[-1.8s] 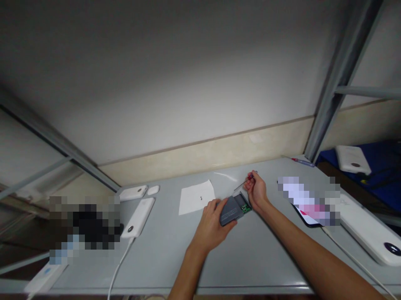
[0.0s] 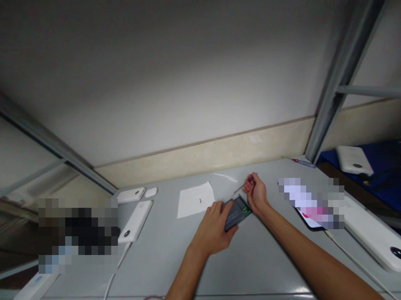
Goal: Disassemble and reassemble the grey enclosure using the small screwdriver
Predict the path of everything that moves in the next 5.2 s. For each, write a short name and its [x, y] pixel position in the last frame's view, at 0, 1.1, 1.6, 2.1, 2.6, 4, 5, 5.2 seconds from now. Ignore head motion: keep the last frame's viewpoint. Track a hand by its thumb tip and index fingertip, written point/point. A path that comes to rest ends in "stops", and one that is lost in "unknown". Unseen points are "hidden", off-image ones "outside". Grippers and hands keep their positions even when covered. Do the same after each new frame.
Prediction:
grey enclosure: [233, 213] [239, 209] [239, 209] [241, 209] [242, 208] hidden [243, 208] [243, 208]
small screwdriver: [246, 184] [248, 183] [248, 183] [248, 183] [249, 182] [256, 174] [248, 176] [248, 176]
left hand: [235, 228]/[235, 204] [246, 219]/[247, 200] [245, 220]/[248, 205] [246, 221]/[250, 205] [247, 219]/[251, 204] unknown
right hand: [251, 171]/[250, 178] [254, 171]/[253, 177] [255, 170]/[254, 177] [254, 171]/[253, 177] [255, 172]/[254, 177] [265, 160]/[263, 167] [249, 167]/[251, 173] [249, 167]/[250, 174]

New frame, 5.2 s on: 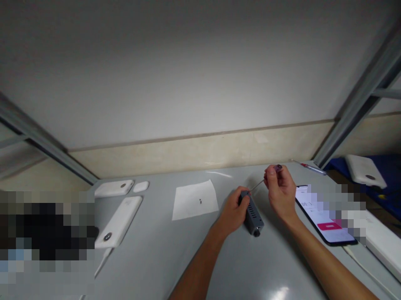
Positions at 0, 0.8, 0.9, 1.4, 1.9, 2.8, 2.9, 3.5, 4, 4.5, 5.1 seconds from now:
small screwdriver: [265, 179] [260, 178] [262, 177] [262, 178] [264, 176] [260, 175] [260, 176] [260, 176] [259, 177] [259, 178] [252, 180]
left hand: [248, 196]/[252, 197] [247, 195]/[252, 195] [247, 194]/[251, 193] [247, 191]/[247, 192] [246, 189]/[245, 190] [237, 185]/[238, 185] [237, 185]/[238, 186] [240, 187]/[241, 188] [241, 187]/[241, 189] [241, 188]/[244, 191] [238, 185]/[241, 188]
right hand: [269, 169]/[266, 176] [264, 171]/[258, 173] [267, 170]/[261, 172] [269, 169]/[262, 170] [272, 167]/[264, 169] [267, 169]/[261, 171] [267, 169]/[261, 171] [266, 169]/[261, 170] [264, 171]/[259, 171] [265, 170]/[259, 171] [254, 178]/[253, 169]

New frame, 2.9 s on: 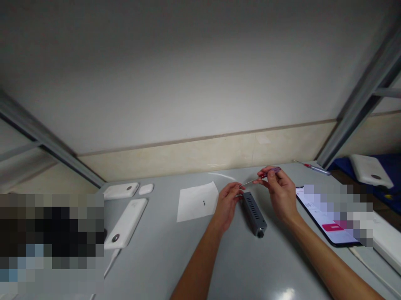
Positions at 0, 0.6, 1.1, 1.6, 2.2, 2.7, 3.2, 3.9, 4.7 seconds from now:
small screwdriver: [262, 178] [262, 177] [261, 178] [262, 179] [254, 181] [255, 180] [259, 179] stops
left hand: [240, 186]/[241, 187] [243, 188]/[244, 189] [244, 188]/[243, 191] [244, 189]/[247, 192] [241, 186]/[244, 189] [242, 186]/[245, 188] [244, 190]/[245, 188] [245, 191]/[244, 190] [246, 193]/[244, 192]
right hand: [269, 170]/[263, 172] [268, 170]/[263, 172] [266, 172]/[261, 173] [267, 172]/[261, 172] [257, 180]/[255, 170] [257, 179]/[257, 166] [261, 177]/[263, 163] stops

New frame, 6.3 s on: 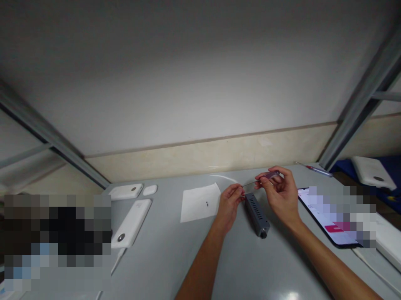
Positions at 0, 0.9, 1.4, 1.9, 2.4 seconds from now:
left hand: [245, 188]/[243, 189] [245, 189]/[245, 184] [258, 199]/[260, 197] stops
right hand: [261, 178]/[270, 172] [263, 176]/[272, 169] [264, 176]/[268, 167] [262, 177]/[264, 167] [263, 177]/[260, 168]

